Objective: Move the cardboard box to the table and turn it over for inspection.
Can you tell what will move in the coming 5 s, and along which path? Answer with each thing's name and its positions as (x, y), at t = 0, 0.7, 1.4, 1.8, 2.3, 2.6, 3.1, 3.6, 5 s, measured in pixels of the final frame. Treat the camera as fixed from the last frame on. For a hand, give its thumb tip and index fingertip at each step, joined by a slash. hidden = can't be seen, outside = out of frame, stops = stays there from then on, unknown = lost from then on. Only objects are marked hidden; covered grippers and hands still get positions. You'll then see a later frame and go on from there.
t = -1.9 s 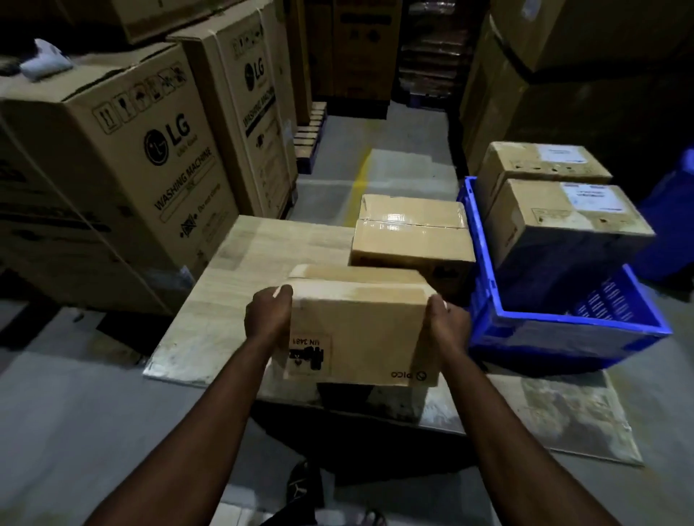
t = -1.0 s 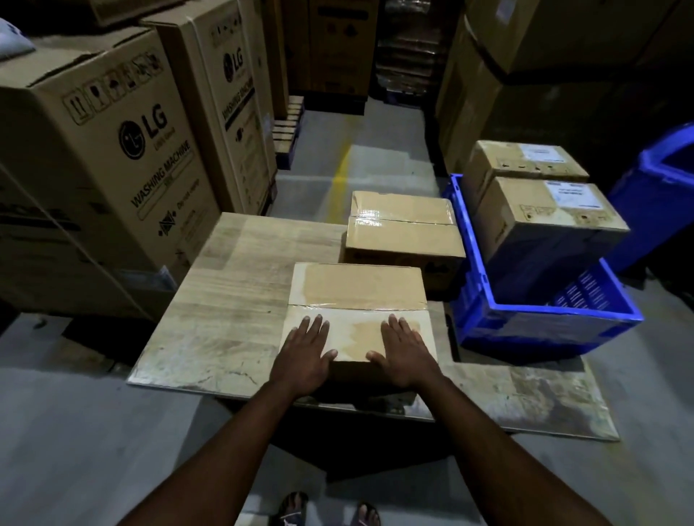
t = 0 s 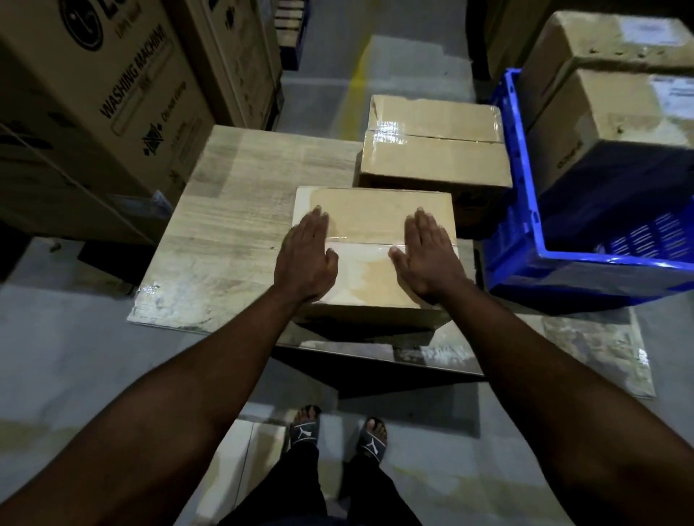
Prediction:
PICO cardboard box with white torn patches: (372, 254) (379, 262) (372, 247) (370, 245) (375, 245) (373, 248) (375, 243) (385, 231) (370, 228)
left hand: (330, 249)/(319, 213) (301, 247)/(284, 230) (350, 252)/(323, 205) (349, 235)/(333, 195) (367, 230)/(363, 193) (320, 213)/(290, 179) (310, 208)/(293, 195) (297, 211)/(287, 215) (346, 197)/(347, 157)
right hand: (396, 246)/(416, 215) (439, 270)/(460, 260) (395, 255)/(445, 205) (384, 235)/(410, 202) (412, 225)/(434, 195) (437, 225)/(465, 200) (461, 212)/(461, 197) (382, 163)/(386, 127) (378, 188)/(396, 155)

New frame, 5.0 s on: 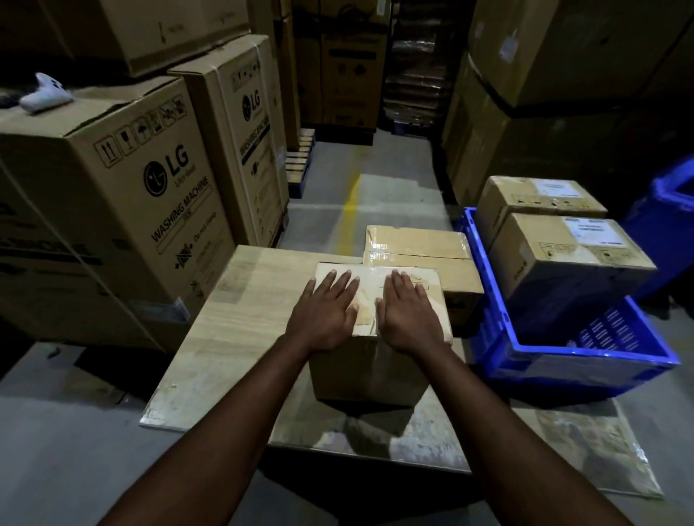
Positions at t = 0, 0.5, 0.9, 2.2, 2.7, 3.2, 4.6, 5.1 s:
PICO cardboard box with white torn patches: (374, 328) (375, 329) (374, 331) (373, 350) (368, 355) (371, 351) (373, 352) (385, 330)
left hand: (355, 304)/(355, 274) (342, 301)/(334, 272) (335, 310)/(300, 274) (339, 300)/(321, 277) (306, 337)/(301, 321) (343, 342)/(329, 309) (312, 328)/(289, 319) (312, 329)/(299, 332)
right hand: (379, 297)/(391, 272) (404, 295)/(424, 272) (441, 300)/(432, 300) (443, 343)/(457, 345) (431, 342)/(440, 329) (398, 335)/(417, 310) (441, 334)/(440, 330) (440, 305)/(434, 282)

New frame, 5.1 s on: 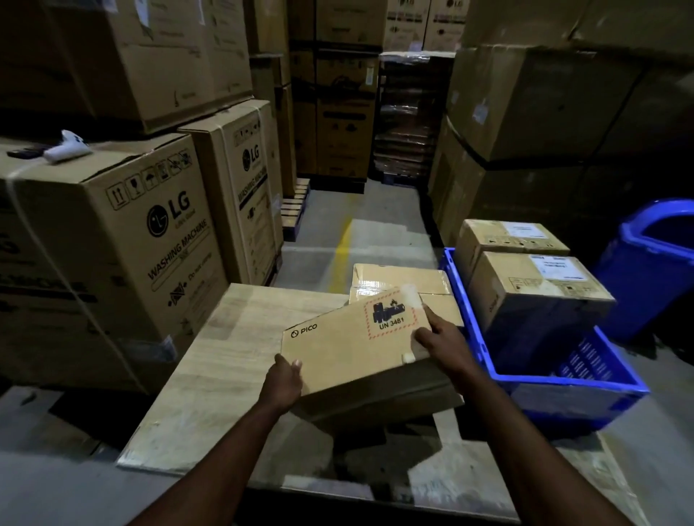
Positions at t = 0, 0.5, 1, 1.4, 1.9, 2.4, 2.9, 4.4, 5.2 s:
PICO cardboard box with white torn patches: (367, 358) (345, 352) (342, 360) (354, 372) (356, 376) (362, 377) (357, 378) (313, 351) (323, 383)
left hand: (297, 359)/(286, 363) (346, 300)/(333, 295) (297, 312)/(309, 304) (306, 341)/(307, 318) (338, 342)/(330, 312) (346, 350)/(344, 317) (309, 332)/(305, 337) (280, 344)/(272, 336) (259, 358)/(270, 370)
right hand: (416, 332)/(410, 311) (355, 324)/(360, 301) (398, 330)/(404, 328) (402, 338)/(415, 322) (370, 339)/(379, 313) (389, 334)/(405, 312) (405, 346)/(400, 336) (374, 367)/(394, 365) (385, 366)/(400, 379)

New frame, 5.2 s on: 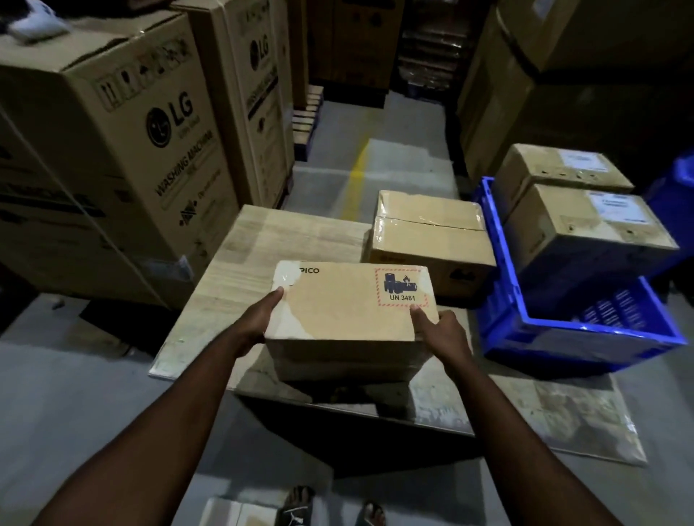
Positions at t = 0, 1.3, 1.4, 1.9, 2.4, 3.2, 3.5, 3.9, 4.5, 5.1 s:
PICO cardboard box with white torn patches: (349, 317) (354, 314) (357, 308) (357, 331) (357, 329) (353, 334) (320, 314) (293, 257) (310, 217) (321, 225)
left hand: (283, 288)/(294, 300) (281, 266)/(286, 282) (279, 270)/(287, 281) (282, 347)/(283, 351) (339, 350)/(337, 323) (317, 338)/(286, 306) (280, 322)/(243, 294) (247, 257)/(209, 234) (270, 201)/(247, 183) (286, 205)/(268, 188)
right hand: (415, 304)/(427, 317) (418, 271)/(416, 282) (428, 274)/(425, 281) (432, 368)/(436, 364) (377, 359)/(390, 330) (406, 340)/(427, 314) (378, 316)/(397, 287) (341, 249)/(361, 223) (338, 205)/(362, 186) (352, 214)/(373, 199)

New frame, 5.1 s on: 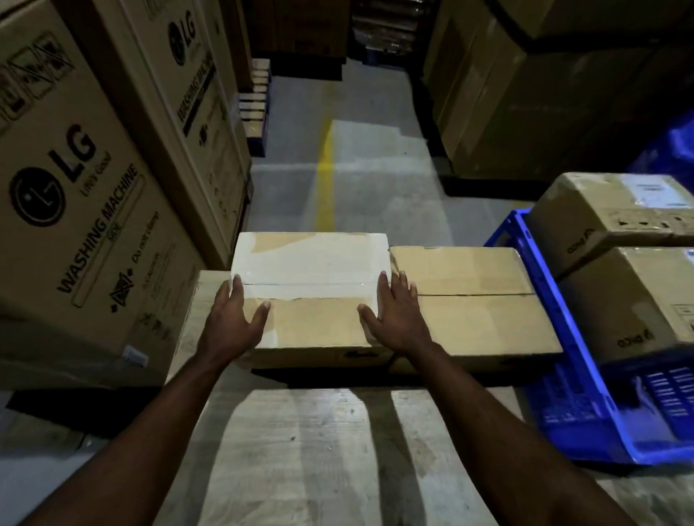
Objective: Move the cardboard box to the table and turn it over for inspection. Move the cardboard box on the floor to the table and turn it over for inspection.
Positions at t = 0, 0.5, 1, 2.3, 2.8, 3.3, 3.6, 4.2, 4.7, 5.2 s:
PICO cardboard box with white torn patches: (312, 297) (312, 301) (312, 301) (309, 313) stops
left hand: (265, 301)/(232, 275) (270, 308)/(238, 281) (270, 311)/(239, 280) (317, 344)/(301, 302) (345, 456)/(315, 406) outside outside outside outside outside
right hand: (362, 304)/(386, 272) (362, 310)/(385, 279) (362, 313)/(385, 283) (369, 343)/(386, 310) (396, 418)/(399, 376) outside outside outside outside outside

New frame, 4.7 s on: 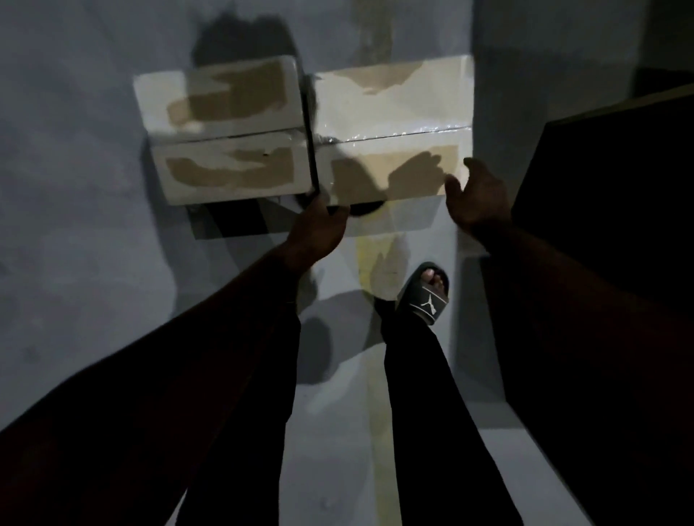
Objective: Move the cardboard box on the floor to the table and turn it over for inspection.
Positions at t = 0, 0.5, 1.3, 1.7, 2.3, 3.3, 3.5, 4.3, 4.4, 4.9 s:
cardboard box with white-and-tan taped top: (393, 132) (394, 133) outside hidden hidden hidden hidden hidden hidden hidden
left hand: (353, 199)/(329, 197) (344, 197)/(334, 198) (265, 55)/outside unknown
right hand: (451, 178)/(471, 162) (448, 165)/(464, 156) outside unknown

